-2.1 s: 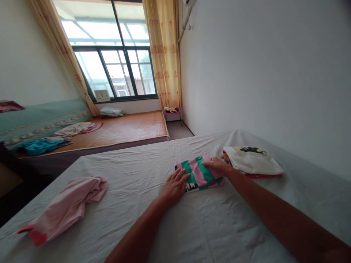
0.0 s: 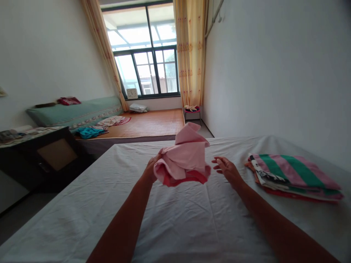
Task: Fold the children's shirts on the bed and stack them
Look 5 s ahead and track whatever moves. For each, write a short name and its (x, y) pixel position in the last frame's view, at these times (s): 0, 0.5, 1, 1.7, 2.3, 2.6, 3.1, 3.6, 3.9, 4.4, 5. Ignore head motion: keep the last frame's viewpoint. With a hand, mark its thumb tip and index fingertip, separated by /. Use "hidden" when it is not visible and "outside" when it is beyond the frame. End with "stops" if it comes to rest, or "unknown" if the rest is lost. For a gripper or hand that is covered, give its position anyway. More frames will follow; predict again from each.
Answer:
light pink shirt: (184, 157) (182, 185) (186, 172) (184, 170) (188, 198) (188, 192) (190, 184) (192, 187) (204, 176) (184, 113) (187, 186)
left hand: (165, 155)/(168, 156) (172, 191)/(180, 182) (159, 159)/(157, 161) (164, 170)/(167, 165) (161, 168)/(164, 162) (157, 173)/(157, 163) (151, 172)/(149, 169) (158, 178)/(156, 179) (150, 161)/(150, 161) (127, 107)/(122, 110) (145, 186)/(144, 190)
right hand: (216, 161)/(214, 159) (202, 197)/(199, 187) (215, 166)/(217, 168) (215, 177)/(208, 174) (210, 180)/(208, 169) (219, 167)/(215, 159) (207, 211)/(190, 194) (237, 214)/(227, 202) (243, 164)/(237, 154) (230, 106)/(231, 103) (240, 177)/(239, 180)

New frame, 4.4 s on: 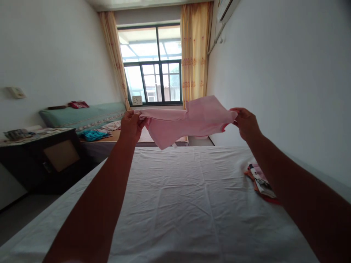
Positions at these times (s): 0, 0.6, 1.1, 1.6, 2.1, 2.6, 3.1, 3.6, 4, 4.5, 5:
light pink shirt: (189, 121) (190, 188) (193, 187) (196, 187) (193, 175) (194, 176) (195, 176) (195, 178) (197, 177) (191, 175) (191, 177)
left hand: (142, 114)/(137, 117) (151, 186)/(149, 191) (160, 221)/(168, 217) (157, 209)/(160, 210) (168, 169)/(162, 164) (163, 186)/(168, 177) (185, 179)/(189, 175) (197, 174)/(200, 171) (195, 178)/(201, 170) (199, 183)/(204, 176) (175, 179)/(177, 175)
right hand: (229, 117)/(230, 115) (239, 183)/(239, 186) (227, 210)/(222, 211) (239, 214)/(238, 218) (224, 168)/(224, 166) (230, 187)/(230, 188) (220, 176)/(219, 172) (220, 175)/(218, 168) (227, 176)/(220, 168) (213, 183)/(208, 177) (213, 185)/(207, 177)

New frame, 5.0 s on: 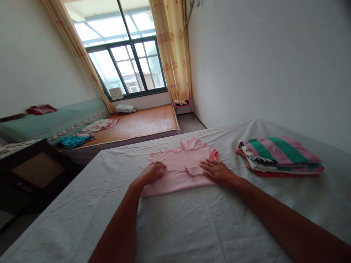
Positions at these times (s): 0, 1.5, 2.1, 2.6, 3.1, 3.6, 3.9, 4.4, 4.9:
light pink shirt: (182, 168) (182, 168) (184, 174) (187, 174) (187, 173) (185, 174) (186, 174) (185, 174) (192, 172)
left hand: (165, 174)/(167, 169) (151, 157)/(151, 156) (152, 175)/(154, 173) (168, 166)/(171, 161) (182, 166)/(186, 163) (191, 176)/(194, 166) (189, 178)/(193, 170) (152, 175)/(146, 175) (165, 161)/(166, 160)
right hand: (205, 172)/(199, 165) (198, 142)/(199, 142) (210, 164)/(206, 166) (208, 156)/(206, 157) (210, 154)/(208, 152) (200, 173)/(195, 163) (206, 168)/(205, 158) (210, 161)/(207, 157) (224, 143)/(219, 142)

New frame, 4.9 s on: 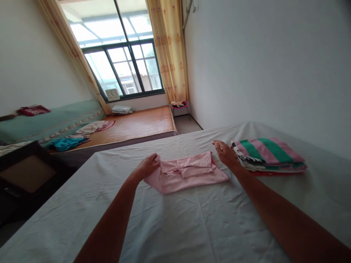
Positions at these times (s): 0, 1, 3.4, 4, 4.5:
light pink shirt: (185, 173) (196, 170) (278, 152) (277, 150) hidden
left hand: (159, 163)/(160, 162) (192, 176)/(189, 164) (190, 172)/(188, 166) stops
right hand: (216, 144)/(212, 143) (198, 164)/(198, 156) (243, 154)/(244, 145) (251, 148)/(251, 149) unknown

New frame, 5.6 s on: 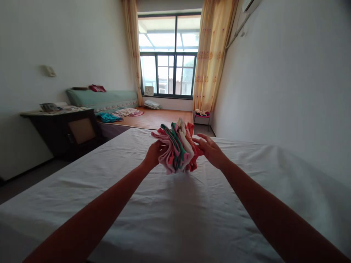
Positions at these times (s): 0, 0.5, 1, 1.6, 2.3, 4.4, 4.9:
pink and green striped shirt: (175, 146) (157, 149) hidden hidden hidden (127, 157) (120, 126)
light pink shirt: (166, 148) (140, 152) (96, 162) (95, 168) stops
white cartoon print shirt: (185, 145) (169, 148) (128, 170) (128, 170) (137, 164) (84, 154) (77, 156)
orange shirt: (189, 144) (174, 152) (137, 155) (136, 155) (156, 156) (143, 142) (143, 142)
coral red lettered shirt: (193, 148) (165, 154) (150, 131) (131, 141) stops
left hand: (172, 148)/(172, 145) (153, 144)/(155, 141) (105, 152)/(103, 152) (122, 154)/(124, 157) (137, 159)/(137, 158) (25, 128)/(22, 127) (68, 134)/(66, 134)
right hand: (199, 142)/(195, 136) (166, 146)/(167, 145) (182, 112)/(183, 113) (144, 151)/(146, 151) (165, 135)/(164, 135) (133, 162)/(135, 163) (139, 111)/(138, 113)

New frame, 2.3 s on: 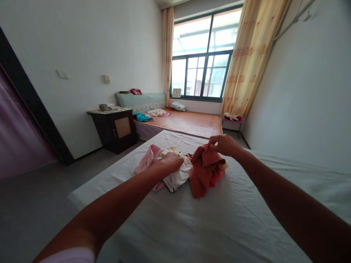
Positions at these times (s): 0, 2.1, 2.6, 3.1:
pink and green striped shirt: hidden (172, 164) (175, 134) hidden
white cartoon print shirt: (178, 171) (133, 154) (131, 157) (156, 164)
orange shirt: (204, 169) (197, 155) stops
left hand: (178, 166)/(178, 165) (98, 128)/(96, 127) (126, 136)/(125, 135) (158, 148)/(158, 148)
right hand: (212, 145)/(210, 145) (175, 170)/(176, 170) (189, 118)/(186, 119) unknown

